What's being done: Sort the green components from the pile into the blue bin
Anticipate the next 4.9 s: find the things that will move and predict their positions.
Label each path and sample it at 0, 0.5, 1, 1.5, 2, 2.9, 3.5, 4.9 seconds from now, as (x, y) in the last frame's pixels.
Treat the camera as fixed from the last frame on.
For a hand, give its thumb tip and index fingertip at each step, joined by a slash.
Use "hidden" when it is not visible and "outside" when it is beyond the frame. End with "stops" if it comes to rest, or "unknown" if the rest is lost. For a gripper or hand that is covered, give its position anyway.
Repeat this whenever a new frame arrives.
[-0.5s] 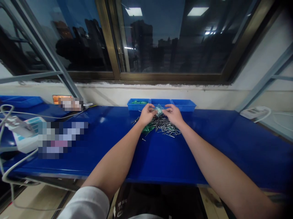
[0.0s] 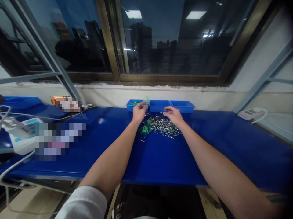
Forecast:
small green plastic bag: (146, 130) (146, 130) (146, 130) (146, 130) (151, 126) (158, 122) (156, 112) (159, 110)
left hand: (147, 106)/(145, 103) (144, 107)/(143, 102) (157, 118)/(156, 115) (155, 112)/(155, 113) (151, 110)/(153, 111) (154, 111)/(155, 112) (157, 113)/(156, 110) (158, 113)/(157, 111)
right hand: (163, 113)/(163, 109) (161, 118)/(160, 114) (158, 121)/(158, 118) (157, 121)/(158, 119) (148, 130)/(150, 123) (160, 116)/(159, 116) (164, 109)/(164, 114) (163, 111)/(164, 115)

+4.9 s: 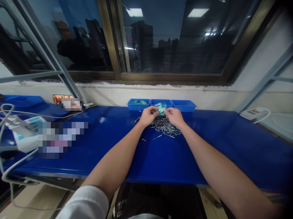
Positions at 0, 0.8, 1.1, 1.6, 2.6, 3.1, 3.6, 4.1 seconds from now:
small green plastic bag: (161, 109) (143, 102) (143, 102) hidden hidden hidden hidden hidden
small green plastic bag: hidden (150, 121) (150, 121) (151, 121) (158, 111) (163, 114) (161, 110) (160, 111)
left hand: (159, 112)/(158, 111) (147, 107)/(143, 100) (148, 109)/(149, 106) (151, 119)/(148, 119) (155, 107)/(156, 103) (157, 115)/(161, 109) (160, 112)/(159, 111) (160, 112)/(157, 106)
right hand: (164, 110)/(165, 115) (163, 113)/(165, 116) (164, 113)/(165, 115) (163, 116)/(164, 119) (159, 115)/(160, 110) (168, 113)/(160, 111) (162, 114)/(162, 106) (163, 113)/(163, 112)

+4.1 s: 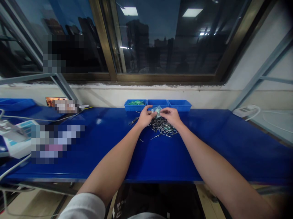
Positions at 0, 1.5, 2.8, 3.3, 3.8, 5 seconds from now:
small green plastic bag: (157, 111) (141, 102) stops
left hand: (157, 112)/(153, 107) (148, 115)/(151, 114) (152, 120)/(153, 120) (153, 116)/(156, 117) (154, 115)/(157, 116) (136, 110)/(136, 109)
right hand: (160, 114)/(160, 112) (162, 116)/(160, 115) (157, 119)/(158, 118) (158, 115)/(157, 118) (158, 115)/(157, 114) (174, 110)/(179, 103)

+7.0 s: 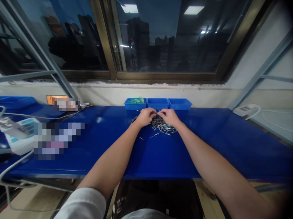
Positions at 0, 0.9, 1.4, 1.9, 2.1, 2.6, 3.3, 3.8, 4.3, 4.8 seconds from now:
metal rivet: hidden hidden hidden hidden hidden hidden (155, 111) (157, 111) (162, 107) hidden
left hand: (155, 115)/(157, 114) (151, 111)/(153, 111) (151, 113)/(153, 112) (154, 117)/(153, 116) (151, 118)/(153, 118) (148, 117)/(152, 115) (151, 110)/(155, 108) (154, 112)/(156, 112) (155, 113)/(155, 110) (154, 117)/(154, 116)
right hand: (158, 113)/(158, 115) (170, 109)/(172, 101) (168, 111)/(173, 102) (169, 111)/(170, 106) (166, 113)/(166, 109) (161, 117)/(160, 116) (158, 113)/(158, 113) (160, 110)/(159, 111) (164, 109)/(163, 106) (171, 109)/(175, 102)

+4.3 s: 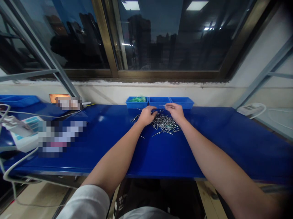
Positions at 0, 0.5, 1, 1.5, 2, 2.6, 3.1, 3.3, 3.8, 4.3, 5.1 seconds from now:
left hand: (156, 112)/(157, 109) (156, 116)/(156, 115) (155, 116)/(156, 116) (154, 117)/(156, 115) (153, 117)/(156, 115) (159, 114)/(158, 110) (157, 111)/(157, 112) (158, 111)/(158, 112) (151, 112)/(151, 110) (152, 115)/(151, 115) (152, 117)/(152, 118)
right hand: (166, 108)/(165, 105) (173, 108)/(177, 101) (169, 110)/(172, 102) (161, 116)/(160, 112) (161, 116)/(160, 112) (160, 113)/(158, 114) (161, 112)/(160, 110) (163, 111)/(162, 110) (173, 107)/(174, 101) (173, 110)/(176, 101) (167, 112)/(168, 104)

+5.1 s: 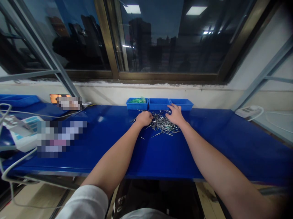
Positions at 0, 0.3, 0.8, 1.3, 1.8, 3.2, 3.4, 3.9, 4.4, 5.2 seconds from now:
pile of metal rivets: (164, 124) (164, 124) (164, 124) (164, 124) (164, 124) (158, 121) stops
metal rivet: hidden hidden (159, 116) (159, 115) (164, 108) hidden hidden hidden hidden hidden
left hand: (152, 118)/(152, 119) (155, 115)/(155, 116) (159, 118)/(159, 116) (156, 116)/(157, 116) (156, 113)/(156, 111) (145, 139)/(137, 117) (153, 134)/(144, 114) (151, 115)/(144, 110) (152, 118)/(146, 112) (158, 122)/(157, 114)
right hand: (166, 114)/(167, 106) (162, 114)/(160, 111) (160, 117)/(158, 117) (161, 114)/(160, 114) (168, 107)/(167, 107) (164, 123)/(172, 112) (158, 125)/(169, 112) (156, 119)/(163, 111) (156, 117)/(163, 110) (157, 118)/(161, 111)

